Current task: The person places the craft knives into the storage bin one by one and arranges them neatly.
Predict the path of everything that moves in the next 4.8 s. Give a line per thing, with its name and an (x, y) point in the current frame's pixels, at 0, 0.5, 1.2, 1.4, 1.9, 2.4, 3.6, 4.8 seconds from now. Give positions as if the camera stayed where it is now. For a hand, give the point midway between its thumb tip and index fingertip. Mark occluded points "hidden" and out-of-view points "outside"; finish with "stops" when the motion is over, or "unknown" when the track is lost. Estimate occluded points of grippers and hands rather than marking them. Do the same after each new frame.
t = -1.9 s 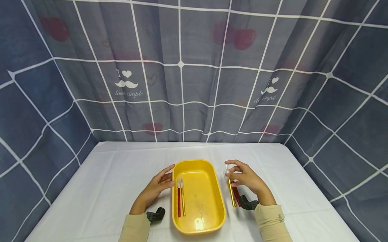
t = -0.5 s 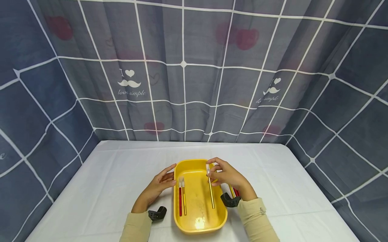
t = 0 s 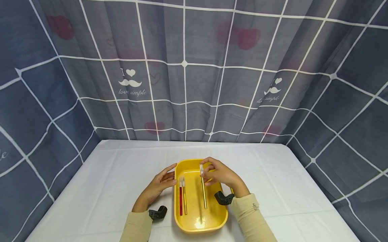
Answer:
gold craft knife: (203, 187) (197, 188) (191, 190) (190, 190) (189, 193) (187, 195) stops
right hand: (200, 172) (193, 174) (187, 178) (186, 178) (185, 181) (183, 184) (183, 176) (207, 174)

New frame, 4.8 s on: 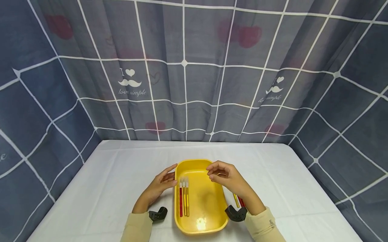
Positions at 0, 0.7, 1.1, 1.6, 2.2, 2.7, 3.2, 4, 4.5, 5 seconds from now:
red craft knife: (238, 188) (238, 188) (238, 188) (238, 188) (238, 188) (238, 188) (238, 188) (240, 182) (240, 178) (237, 177)
right hand: (207, 175) (225, 168) (233, 167) (235, 170) (234, 174) (233, 176) (233, 177) (236, 169) (237, 164) (234, 162)

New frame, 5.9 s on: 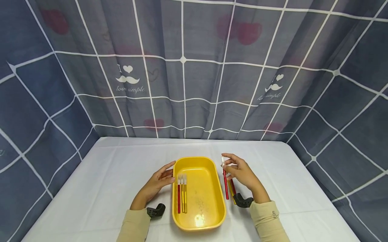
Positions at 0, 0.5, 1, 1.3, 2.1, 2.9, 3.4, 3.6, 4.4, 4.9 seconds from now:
red craft knife: (225, 178) (217, 181) (208, 184) (204, 185) (195, 186) (191, 189) (189, 190) stops
right hand: (221, 162) (212, 165) (203, 168) (199, 169) (192, 171) (187, 176) (185, 178) (185, 180) (184, 180) (183, 177)

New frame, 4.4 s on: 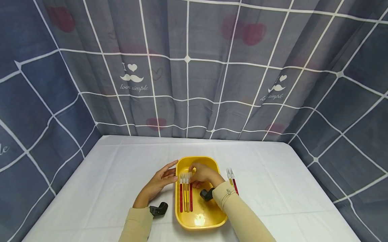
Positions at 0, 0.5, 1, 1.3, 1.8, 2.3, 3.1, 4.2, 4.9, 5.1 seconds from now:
right hand: (187, 180) (185, 176) (189, 176) (195, 172) (205, 168) (216, 166) (229, 165) (231, 170) (230, 176) (231, 176)

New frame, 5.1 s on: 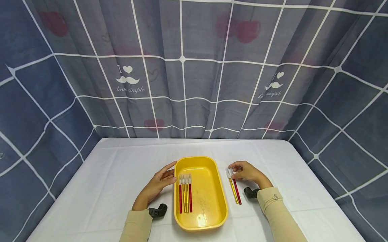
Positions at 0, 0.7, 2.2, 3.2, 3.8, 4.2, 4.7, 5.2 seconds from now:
red craft knife: (235, 185) (238, 184) (221, 176) (204, 182) (198, 185) (195, 187) (194, 189) (193, 191)
right hand: (230, 176) (232, 171) (215, 160) (200, 165) (195, 169) (192, 173) (191, 176) (190, 179)

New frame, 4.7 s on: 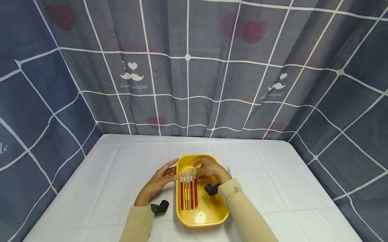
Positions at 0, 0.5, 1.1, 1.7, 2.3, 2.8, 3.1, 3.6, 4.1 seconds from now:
right hand: (193, 174) (192, 177) (191, 178) (192, 172) (198, 167) (206, 162) (210, 161) (220, 162) (224, 168)

